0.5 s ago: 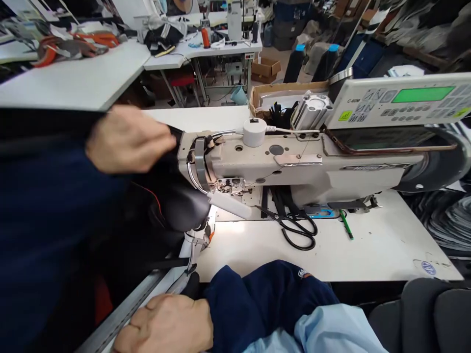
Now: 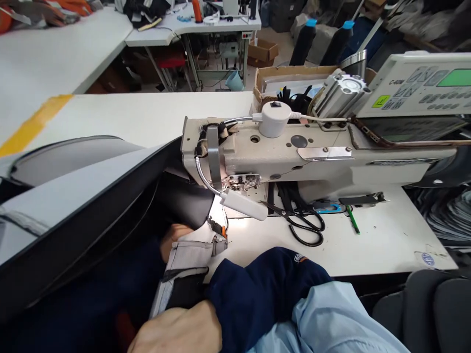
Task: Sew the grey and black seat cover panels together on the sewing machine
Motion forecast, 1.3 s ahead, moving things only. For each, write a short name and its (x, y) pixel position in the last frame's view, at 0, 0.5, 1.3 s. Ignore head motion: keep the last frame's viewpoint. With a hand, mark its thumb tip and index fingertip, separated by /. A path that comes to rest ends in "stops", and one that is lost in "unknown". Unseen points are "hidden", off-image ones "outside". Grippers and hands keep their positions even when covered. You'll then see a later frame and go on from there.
grey and black seat cover: (103, 206) (105, 212) (103, 231)
right hand: (141, 352)/outside (197, 312)/(183, 308) (225, 220)/(226, 227)

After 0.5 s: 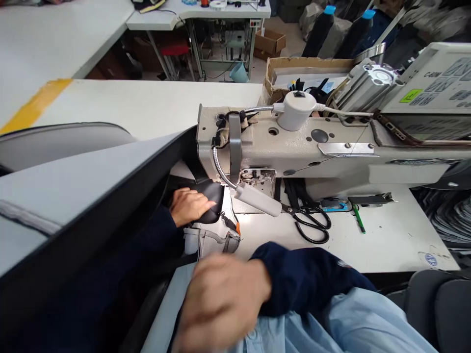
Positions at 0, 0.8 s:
grey and black seat cover: (110, 201) (108, 220)
left hand: (213, 198)/(201, 204) (219, 199)/(213, 201)
right hand: (205, 304)/(191, 300) (231, 215)/(231, 221)

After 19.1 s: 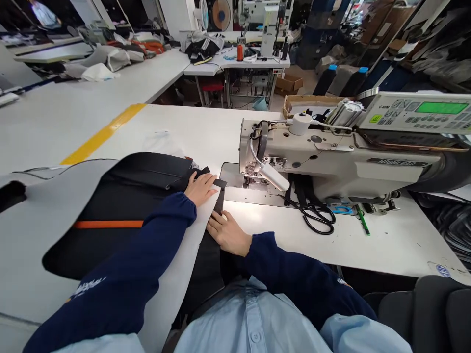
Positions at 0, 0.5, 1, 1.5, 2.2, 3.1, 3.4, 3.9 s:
grey and black seat cover: (103, 221) (120, 218) (117, 216) (127, 215) (139, 208) (140, 214) (147, 210) (149, 212)
long black fabric panel with grey backing: (180, 265) (196, 263) (195, 262) (209, 255) (223, 247) (226, 261) (232, 256) (234, 249)
black scissors: (315, 216) (315, 216) (315, 216) (315, 216) (315, 216) (315, 216) (315, 216) (294, 195)
left hand: (217, 188)/(219, 178) (226, 181)/(220, 183) (224, 181)/(219, 184) (233, 181)/(228, 185) (243, 180)/(238, 184) (246, 203)/(244, 201) (248, 198)/(247, 190) (251, 208)/(251, 197)
right hand: (211, 234)/(206, 226) (217, 239)/(214, 236) (218, 236)/(217, 241) (228, 239)/(227, 243) (242, 236)/(239, 241) (240, 236)/(233, 232) (254, 228)/(247, 225) (289, 181)/(289, 182)

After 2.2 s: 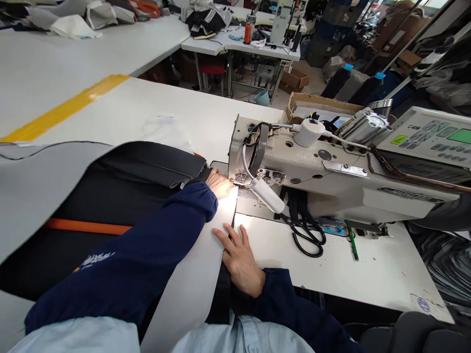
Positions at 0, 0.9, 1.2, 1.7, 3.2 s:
grey and black seat cover: (85, 221) (85, 230) (94, 226) (98, 229) (193, 196)
long black fabric panel with grey backing: (197, 270) (199, 286) (206, 281) (210, 272) (222, 212)
black scissors: (304, 234) (304, 234) (304, 234) (286, 207) (402, 272)
black elastic strap: (282, 199) (282, 199) (282, 199) hidden (272, 209)
left hand: (232, 184)/(227, 189) (232, 214)/(231, 210) (235, 208)/(235, 197) (237, 221)/(238, 207) (266, 221)/(254, 225)
right hand: (222, 254)/(219, 257) (221, 251)/(214, 245) (237, 245)/(230, 239) (283, 193)/(283, 193) (424, 306)/(418, 297)

